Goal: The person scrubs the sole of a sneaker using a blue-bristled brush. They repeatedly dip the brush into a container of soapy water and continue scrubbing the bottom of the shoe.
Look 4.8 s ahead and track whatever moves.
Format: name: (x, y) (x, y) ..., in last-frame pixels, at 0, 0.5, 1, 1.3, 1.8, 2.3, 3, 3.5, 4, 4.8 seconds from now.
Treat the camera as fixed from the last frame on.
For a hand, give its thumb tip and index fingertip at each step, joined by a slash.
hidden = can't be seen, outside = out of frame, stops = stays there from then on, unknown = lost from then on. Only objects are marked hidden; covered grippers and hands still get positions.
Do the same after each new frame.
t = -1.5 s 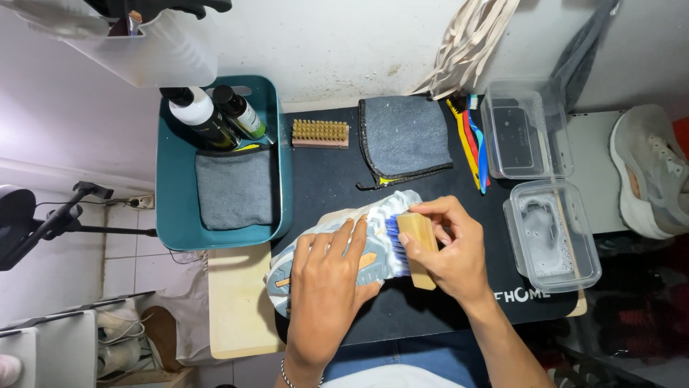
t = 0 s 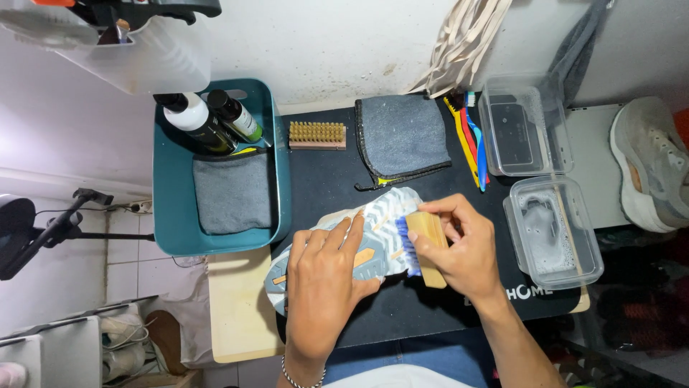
wooden brush with blue bristles: (423, 249) (409, 269) (394, 227) (409, 268) (402, 234) (396, 220) (391, 217) (408, 250) (366, 230) (384, 225)
left hand: (379, 284)/(361, 217) (378, 285)/(361, 219) (379, 285)/(360, 218) (378, 281)/(359, 216) (380, 286)/(361, 218) (377, 283)/(362, 220) (378, 284)/(358, 220) (379, 287)/(347, 232) (375, 285)/(344, 254) (379, 289)/(356, 231)
right hand: (413, 235)/(422, 213) (398, 254)/(411, 235) (384, 210)/(393, 191) (392, 256)/(403, 234) (390, 216)/(404, 200) (385, 199)/(400, 184) (376, 199)/(387, 182) (387, 244)/(392, 219) (344, 228)/(343, 207) (368, 210)/(376, 189)

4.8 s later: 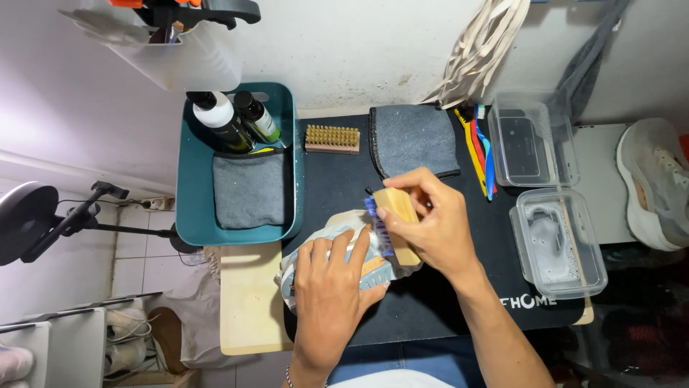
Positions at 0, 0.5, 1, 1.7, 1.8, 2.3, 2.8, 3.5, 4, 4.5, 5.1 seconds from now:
wooden brush with blue bristles: (394, 225) (407, 213) (427, 252) (441, 244) (446, 217) (424, 255) (427, 246) (413, 256) (396, 213) (399, 250) (413, 256)
right hand: (379, 211)/(387, 191) (399, 192)/(409, 177) (421, 235)/(428, 218) (440, 222)/(452, 213) (448, 196)/(459, 191) (415, 233)/(433, 224) (420, 226)/(435, 214) (399, 242)/(409, 223) (383, 192)/(392, 177) (382, 235)/(390, 219) (400, 241)/(409, 221)

